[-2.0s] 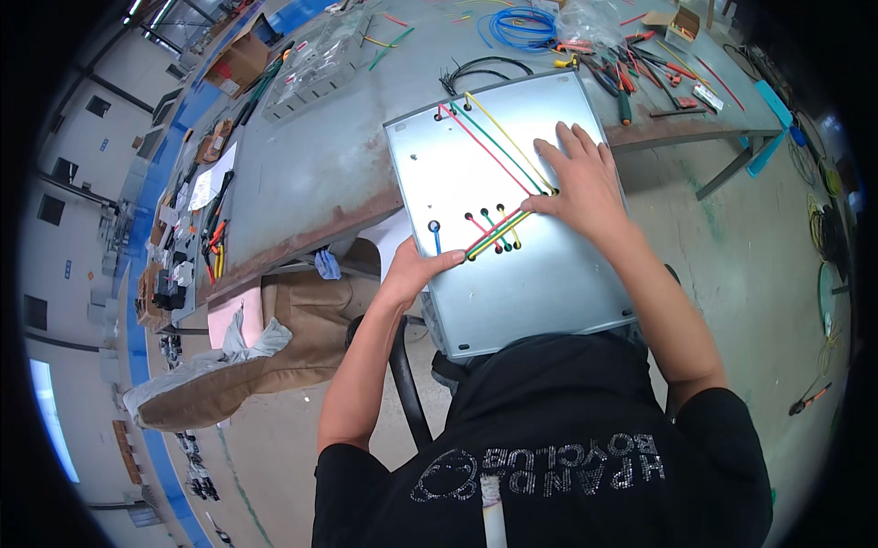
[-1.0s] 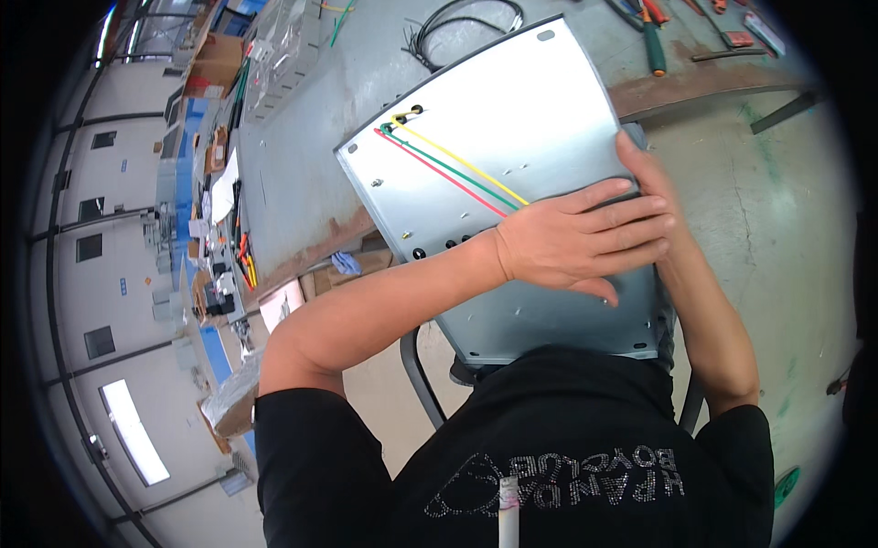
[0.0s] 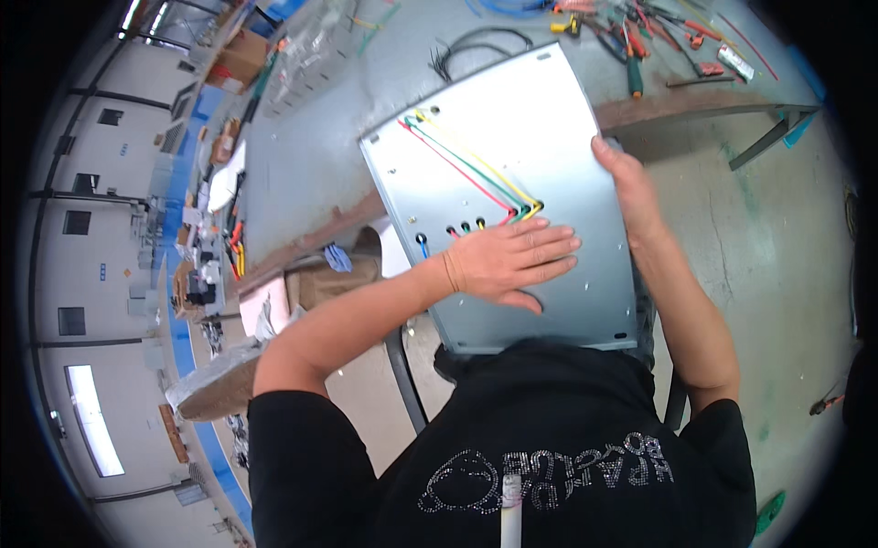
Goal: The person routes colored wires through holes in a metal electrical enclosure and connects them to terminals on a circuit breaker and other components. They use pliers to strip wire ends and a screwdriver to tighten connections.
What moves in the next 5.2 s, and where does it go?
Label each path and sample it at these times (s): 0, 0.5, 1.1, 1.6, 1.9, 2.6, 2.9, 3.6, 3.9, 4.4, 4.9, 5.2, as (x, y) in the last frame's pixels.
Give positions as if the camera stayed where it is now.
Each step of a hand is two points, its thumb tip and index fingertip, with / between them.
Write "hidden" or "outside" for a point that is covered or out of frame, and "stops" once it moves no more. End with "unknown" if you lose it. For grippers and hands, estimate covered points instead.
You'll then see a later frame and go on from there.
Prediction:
metal electrical panel with breakers: (505, 205) (507, 205) (494, 203) (477, 219) (482, 224) (487, 228) (495, 222) (482, 225) (474, 200) outside (470, 25) (346, 26)
left hand: (537, 311)/(572, 262) (584, 167)/(582, 101) (432, 70)/(415, 96) (380, 76)/(378, 98) (439, 61)/(408, 93) (474, 70)/(435, 89) (486, 62)/(443, 79) (416, 67)/(391, 96) (326, 29)/(326, 43) unknown
right hand: (596, 141)/(568, 152) (592, 133)/(563, 140) (570, 174)/(555, 169) (559, 185)/(559, 168) (452, 319)/(451, 290) (450, 311)/(438, 267) (434, 294)/(406, 250) (599, 249)/(585, 228) (605, 285)/(596, 263) (767, 347)/(782, 197) (493, 153)/(469, 49) (319, 117)/(334, 24)

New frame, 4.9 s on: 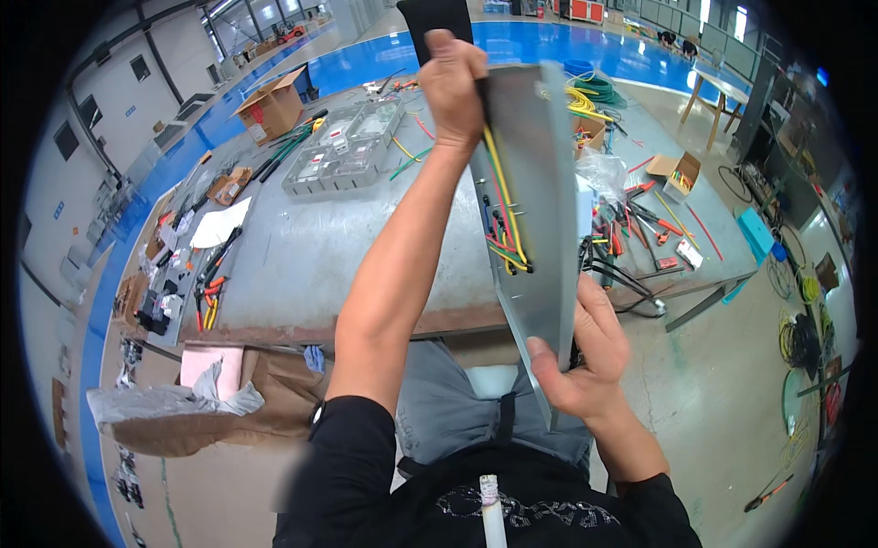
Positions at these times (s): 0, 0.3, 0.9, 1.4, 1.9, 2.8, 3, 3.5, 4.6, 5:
metal electrical panel with breakers: (532, 233) (435, 181) (360, 256) (434, 280) (458, 269) stops
coiled black cable: (624, 285) (624, 285) (624, 285) (624, 285) (624, 285) (365, 137) (241, 185) (311, 245) stops
white paper sheet: hidden (469, 170) (469, 170) (469, 170) (469, 170) (469, 170) (469, 170) (516, 177) (505, 183) (492, 162)
left hand: (433, 32)/(476, 75) (349, 105)/(402, 97) (281, 221)/(295, 210) (358, 231)/(377, 231) (389, 213)/(382, 189) (323, 107)/(345, 97) (189, 186)/(197, 176) (403, 306)/(391, 283) (498, 166)/(466, 134) (479, 199)/(474, 181)
right hand: (541, 345)/(556, 283) (432, 277)/(472, 212) (442, 385)/(434, 383) (467, 354)/(458, 359) (471, 361)/(462, 360) (485, 187)/(475, 166) (519, 213)/(513, 211) (522, 255)/(515, 219) (536, 198)/(537, 174) (571, 211)/(571, 203)

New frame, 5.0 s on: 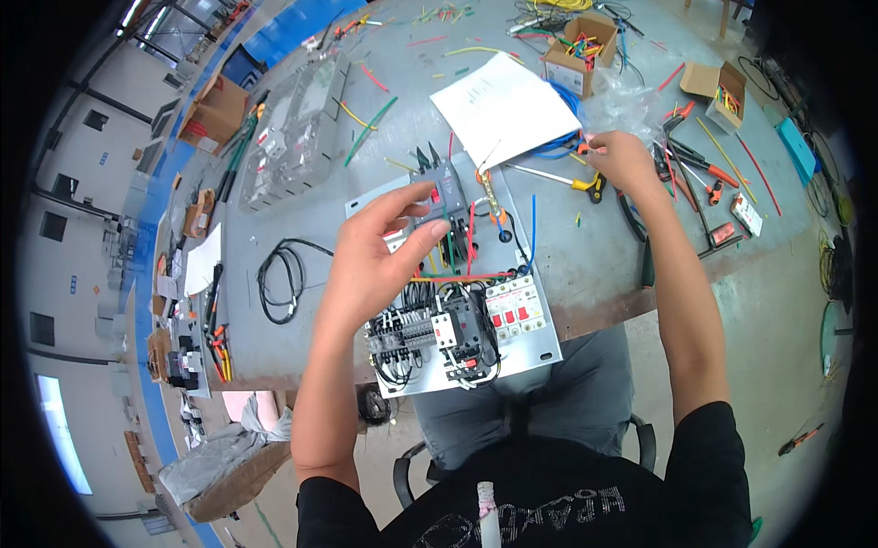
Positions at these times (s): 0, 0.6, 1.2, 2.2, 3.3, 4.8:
short blue wire: (534, 226) (514, 235) stops
left hand: (442, 226)/(430, 186) (506, 240)/(496, 225) (516, 220)/(503, 214) (522, 214)/(499, 208) (476, 241)/(468, 233) (437, 264)/(443, 247)
right hand: (589, 161)/(587, 146) (516, 260)/(517, 254) (521, 257)/(519, 255) (530, 248)/(523, 241) (498, 267)/(520, 259) (496, 274)/(512, 227)

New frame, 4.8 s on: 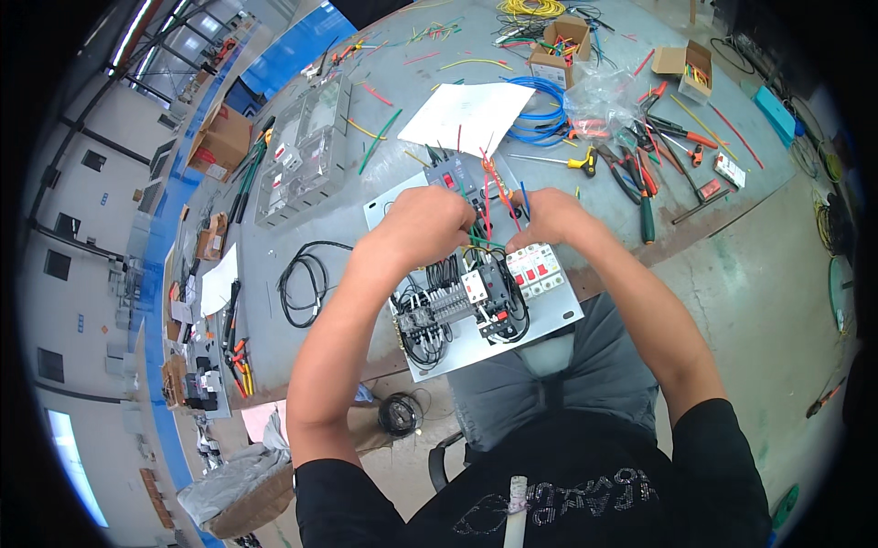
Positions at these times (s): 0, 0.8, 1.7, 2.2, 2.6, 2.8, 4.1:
short yellow wire: hidden (462, 244) (477, 228) (484, 220) (470, 223) (464, 204) (451, 206)
left hand: (461, 235)/(465, 220) (476, 206)/(469, 182) (505, 153)/(498, 147) (477, 262)/(475, 250) (482, 257)/(478, 255) (477, 239)/(468, 244) (477, 243)/(465, 249)
right hand: (513, 250)/(522, 209) (512, 241)/(527, 207) (510, 244)/(527, 204) (547, 218)/(552, 199) (448, 230)/(453, 228) (441, 205)/(451, 207) (427, 191)/(434, 192)

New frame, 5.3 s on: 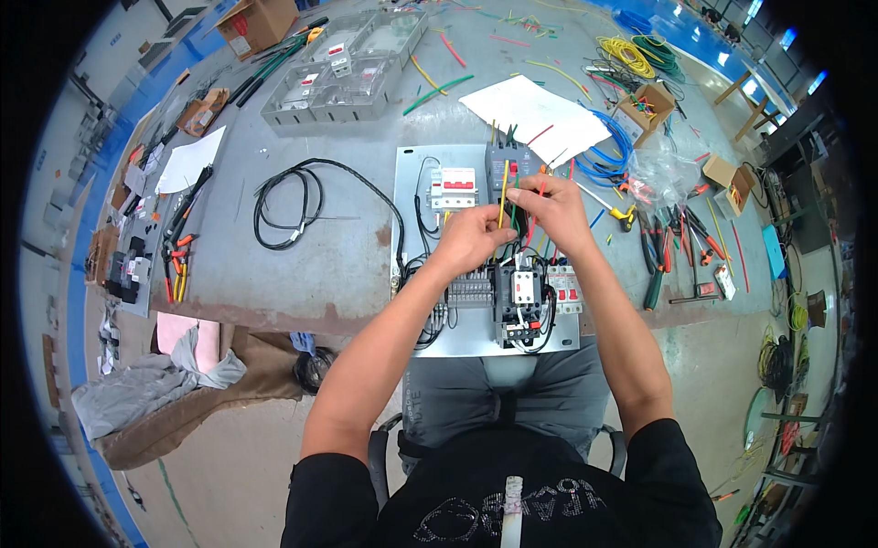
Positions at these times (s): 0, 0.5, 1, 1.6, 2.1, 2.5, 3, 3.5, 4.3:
left hand: (511, 237)/(501, 233) (521, 249)/(513, 230) (524, 236)/(515, 233) (504, 209)/(499, 213) (489, 228)/(485, 220) (497, 230)/(488, 223) (492, 229)/(486, 229) (497, 231)/(495, 231) (488, 225)/(478, 227)
right hand: (512, 194)/(514, 198) (534, 207)/(530, 193) (518, 198)/(513, 193) (559, 179)/(551, 173) (527, 238)/(525, 231) (526, 230)/(522, 224) (523, 225)/(522, 220) (528, 224)/(527, 223) (543, 214)/(546, 222)

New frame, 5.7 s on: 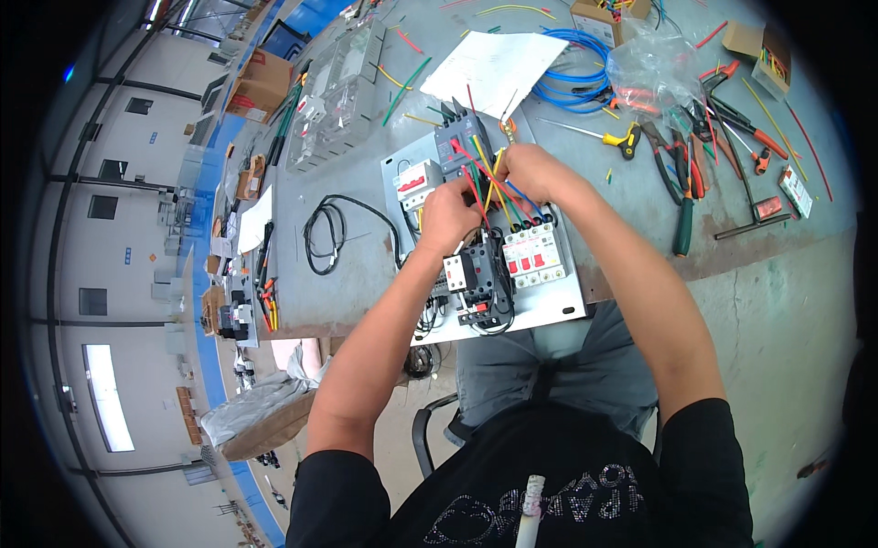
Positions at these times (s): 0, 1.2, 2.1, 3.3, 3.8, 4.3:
short yellow wire: (487, 167) (487, 167) (487, 167) (487, 167) (495, 203) (469, 170)
left hand: (479, 206)/(477, 193) (495, 202)/(470, 215) (486, 199)/(478, 212) (450, 216)/(447, 197) (497, 237)/(495, 229) (475, 209)/(478, 205)
right hand: (501, 190)/(502, 193) (506, 197)/(525, 196) (512, 189)/(522, 187) (583, 212)/(579, 209) (589, 253)/(583, 242) (586, 225)/(582, 221)

